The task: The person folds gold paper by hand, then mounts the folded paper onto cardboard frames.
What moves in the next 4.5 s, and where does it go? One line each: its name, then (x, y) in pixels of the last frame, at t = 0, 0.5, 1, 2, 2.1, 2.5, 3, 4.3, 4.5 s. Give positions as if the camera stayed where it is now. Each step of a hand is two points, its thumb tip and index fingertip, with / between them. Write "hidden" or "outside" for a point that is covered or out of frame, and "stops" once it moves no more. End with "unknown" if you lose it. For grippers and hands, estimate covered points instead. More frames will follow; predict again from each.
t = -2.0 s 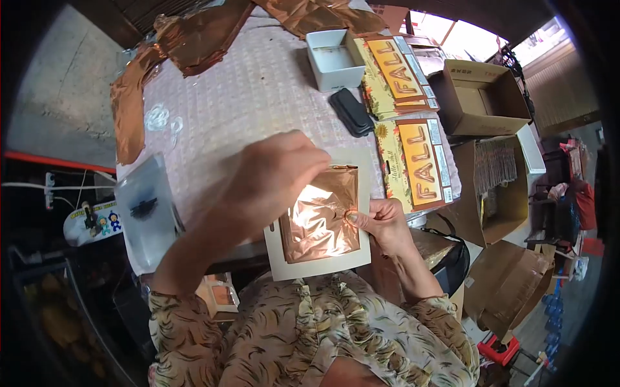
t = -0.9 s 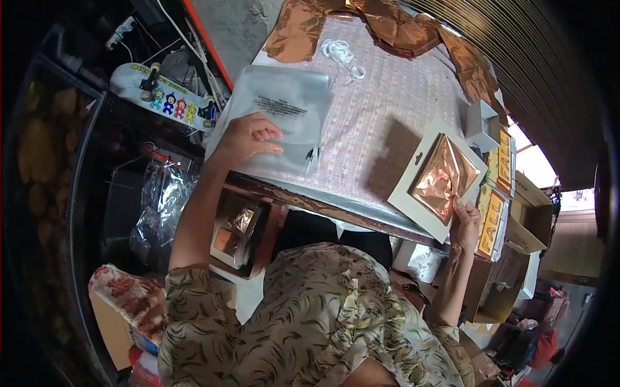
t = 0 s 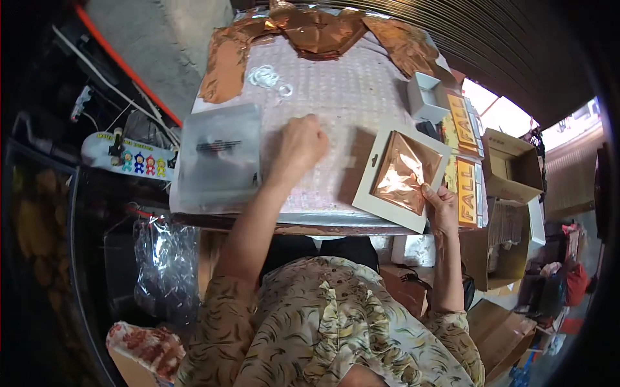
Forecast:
cardboard card with folded gold foil: (404, 175) (401, 179) (394, 180) (379, 169) (378, 169) (379, 168) (367, 165) (342, 161) (340, 160)
clear plastic bag with printed warning: (281, 155) (308, 158) (307, 157) (314, 161) (314, 161) (316, 163) (309, 161) (305, 164) (302, 163)
left hand: (317, 131)/(310, 131) (344, 176)/(331, 168) (335, 171)/(332, 168) (348, 177)/(344, 175) (347, 176)/(342, 175) (350, 175)/(345, 176) (343, 173)/(339, 176) (327, 173)/(312, 136) (332, 168)/(318, 128)
right hand: (425, 188)/(421, 186) (424, 189)/(420, 192) (416, 186)/(413, 190) (399, 173)/(399, 179) (400, 175)/(399, 181) (400, 173)/(397, 177) (387, 168)/(387, 174) (363, 162)/(368, 173) (363, 163)/(365, 171)

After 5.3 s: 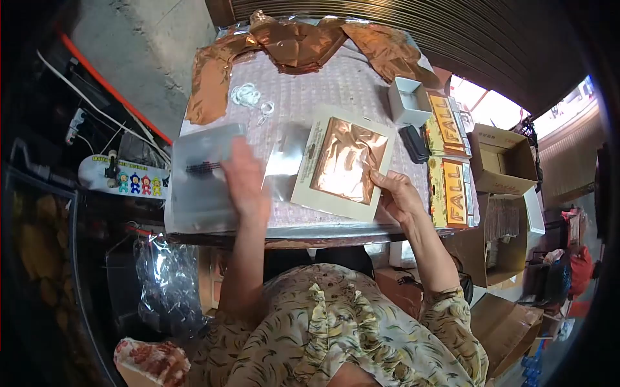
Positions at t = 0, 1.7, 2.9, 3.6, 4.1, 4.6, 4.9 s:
cardboard card with folded gold foil: (346, 163) (337, 179) (338, 197) stops
clear plastic bag with printed warning: (310, 158) (329, 179) (334, 198) (338, 200) stops
left hand: (235, 164)/(234, 140) (288, 177)/(301, 164) (302, 229)/(306, 167) (302, 204)/(289, 153) (298, 181)/(298, 166) (305, 215)/(296, 157) (307, 202)/(316, 181)
right hand: (372, 173)/(366, 172) (368, 191)/(367, 180) (372, 201)/(382, 201) (374, 203)/(375, 196) stops

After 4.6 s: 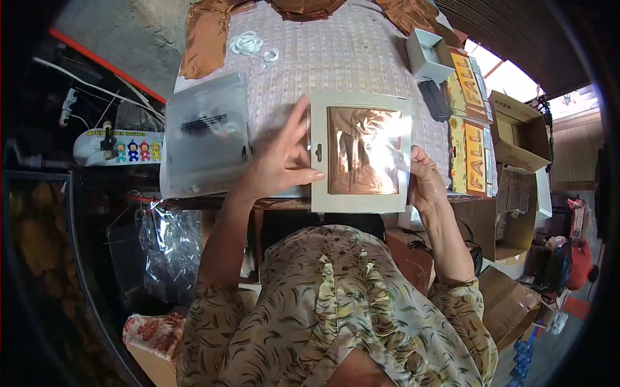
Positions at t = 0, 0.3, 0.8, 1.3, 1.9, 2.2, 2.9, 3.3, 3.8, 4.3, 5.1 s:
cardboard card with folded gold foil: (361, 152) (359, 150) (357, 152) (357, 158) (355, 158) (357, 156) (359, 161) (356, 159) (346, 126) (355, 127) (356, 129)
clear plastic bag with printed warning: (357, 152) (356, 150) (354, 152) (355, 158) (353, 158) (355, 156) (358, 161) (356, 159) (346, 126) (355, 127) (356, 130)
left hand: (317, 171)/(306, 105) (319, 156)/(329, 132) (311, 156)/(322, 130) (312, 171)/(308, 120) (316, 177)/(299, 110) (312, 163)/(298, 114) (315, 183)/(308, 127) (316, 184)/(306, 123) (319, 159)/(283, 107) (305, 155)/(304, 141) (309, 83)/(327, 87)
right hand: (397, 158)/(403, 155) (397, 158)/(397, 154) (410, 162)/(398, 155) (411, 164)/(401, 157) (408, 166)/(398, 159) (410, 163)/(401, 156) (412, 172)/(405, 165) (411, 168)/(403, 159) (406, 138)/(402, 120) (390, 93)/(381, 89) (355, 94)/(362, 94)

